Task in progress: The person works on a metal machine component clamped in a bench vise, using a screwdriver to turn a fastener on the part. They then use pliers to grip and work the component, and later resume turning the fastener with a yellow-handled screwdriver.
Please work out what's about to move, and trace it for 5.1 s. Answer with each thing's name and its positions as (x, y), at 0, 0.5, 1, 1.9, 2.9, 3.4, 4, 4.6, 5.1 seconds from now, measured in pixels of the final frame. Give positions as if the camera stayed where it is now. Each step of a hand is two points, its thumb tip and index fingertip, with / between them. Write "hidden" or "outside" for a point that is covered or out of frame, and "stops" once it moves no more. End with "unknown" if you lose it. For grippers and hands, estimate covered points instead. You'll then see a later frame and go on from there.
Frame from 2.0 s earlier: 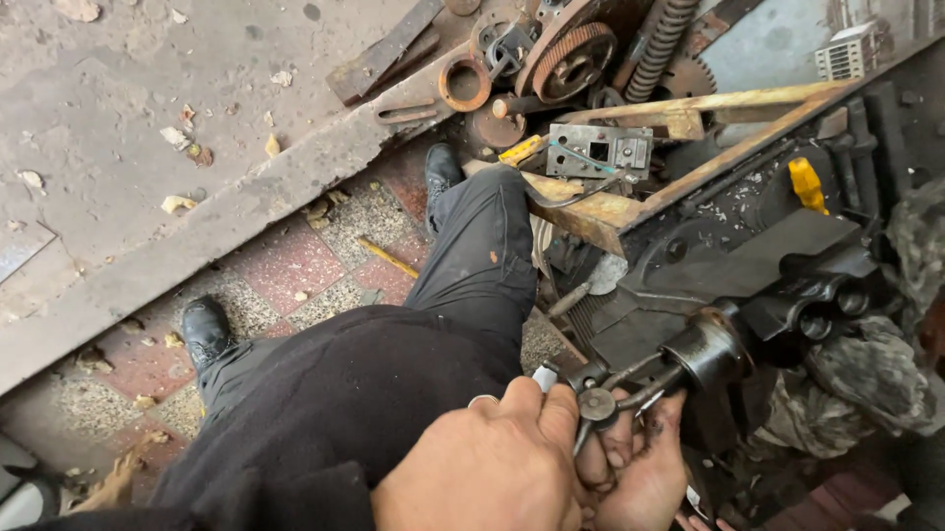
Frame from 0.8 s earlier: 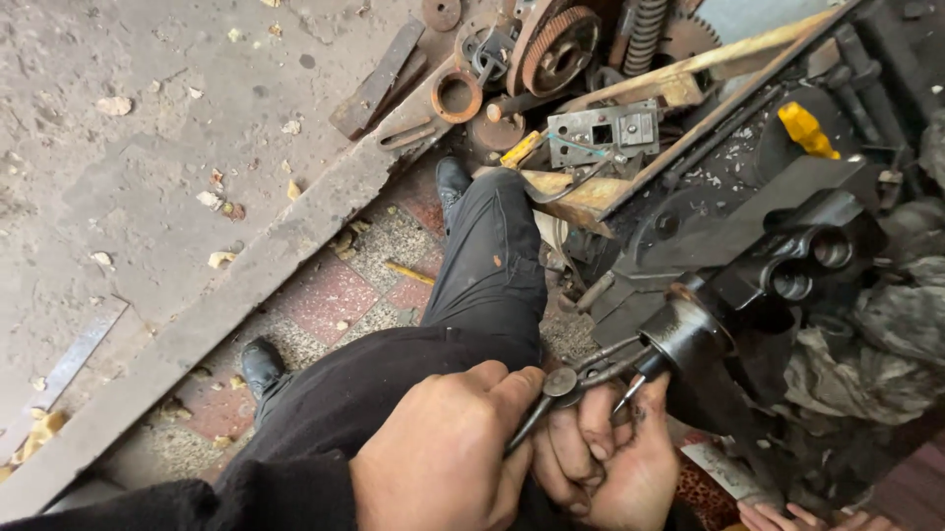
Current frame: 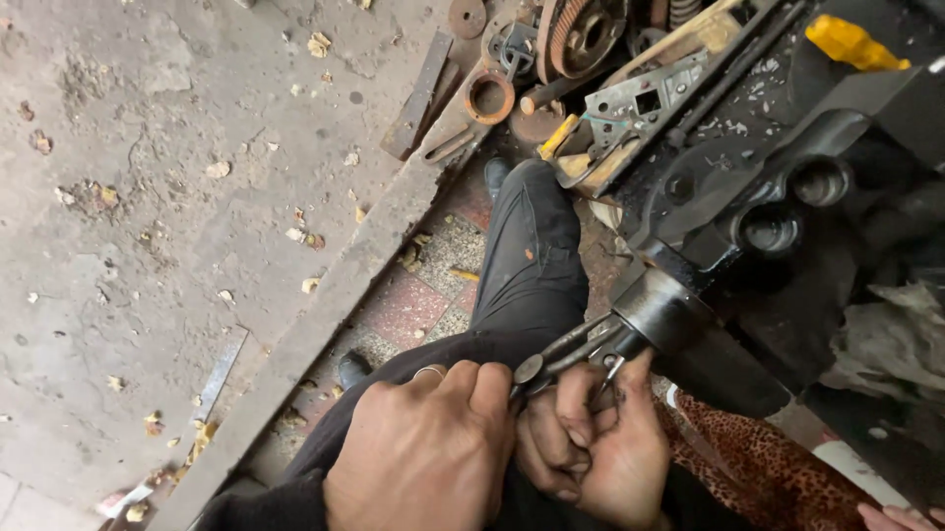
metal circlip pliers: (530, 372) (535, 364) (540, 361) (547, 358) (549, 355) (548, 355) (543, 356) (533, 362) (427, 309)
black-handled screwdriver: (589, 406) (596, 401) (597, 402) (602, 401) (605, 394) (607, 393) (602, 395) stops
left hand: (505, 423)/(484, 405) (501, 414)/(485, 400) (513, 408)/(489, 397) (526, 401)/(496, 390) (535, 399)/(504, 389) (537, 397)/(507, 388) (535, 394)/(494, 389) (508, 425)/(484, 385) (425, 362)/(425, 330)
right hand: (657, 352)/(592, 436) (660, 353)/(598, 430) (664, 347)/(602, 429) (667, 350)/(604, 425) (662, 351)/(604, 419) (663, 346)/(607, 424) (665, 345)/(608, 420) (667, 345)/(611, 428) (667, 333)/(612, 422)

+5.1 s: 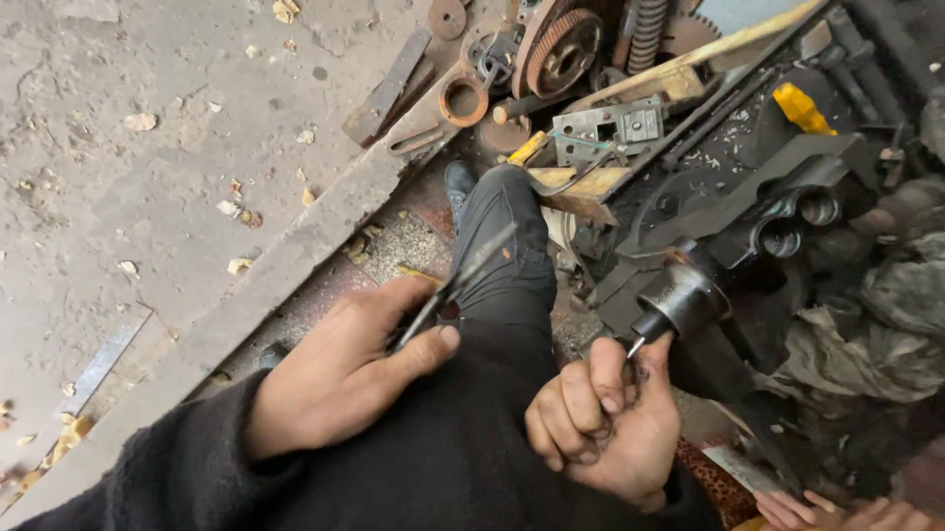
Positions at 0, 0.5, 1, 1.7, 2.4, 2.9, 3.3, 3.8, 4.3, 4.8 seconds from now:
metal circlip pliers: (447, 291) (639, 90) hidden hidden hidden hidden hidden hidden hidden hidden
yellow-handled screwdriver: (811, 118) (811, 118) (811, 118) (811, 118) (811, 118) (811, 118) (811, 118) (720, 171) (608, 236) (466, 319)
black-handled screwdriver: (605, 386) (616, 384) (616, 383) (597, 371) (590, 369) (591, 371) (603, 397) (622, 406) (686, 363) (637, 383)
left hand: (446, 341)/(438, 311) (659, 134)/(643, 78) unknown
right hand: (672, 330)/(620, 406) (679, 331)/(628, 397) (655, 336)/(615, 402) (670, 323)/(615, 389) (683, 297)/(636, 365) (666, 313)/(626, 371) (697, 342)/(637, 411) (671, 380)/(623, 422) (736, 333)/(674, 392) (721, 331)/(655, 409)

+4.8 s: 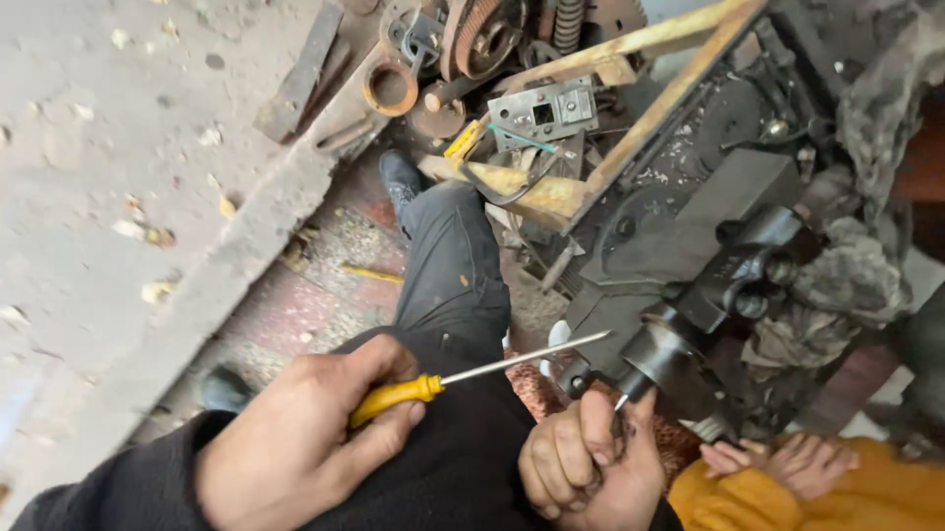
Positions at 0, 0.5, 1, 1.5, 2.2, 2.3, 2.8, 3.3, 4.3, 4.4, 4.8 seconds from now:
yellow-handled screwdriver: (437, 385) (469, 416) (469, 425) (481, 431) (474, 433) (474, 433) (490, 451) (493, 432) (539, 420) (537, 408) (521, 401)
black-handled screwdriver: (596, 435) (585, 444) (588, 442) (595, 437) (592, 437) (591, 438) (592, 438) (584, 436) (591, 422) (584, 418) (577, 419)
left hand: (418, 403)/(414, 378) (427, 465)/(460, 409) (448, 456)/(474, 411) (456, 458)/(479, 415) (453, 460)/(485, 420) (452, 459)/(485, 422) (458, 484)/(491, 436) (455, 499)/(510, 422) (558, 511)/(510, 466) (558, 506)/(512, 459) (541, 490)/(506, 449)
right hand: (659, 386)/(613, 456) (642, 395)/(602, 466) (650, 389)/(608, 463) (656, 381)/(615, 460) (651, 382)/(610, 459) (650, 384)/(610, 458) (647, 386)/(610, 460) (645, 388)/(604, 460) (648, 359)/(613, 423) (644, 358)/(609, 418) (651, 366)/(601, 414)

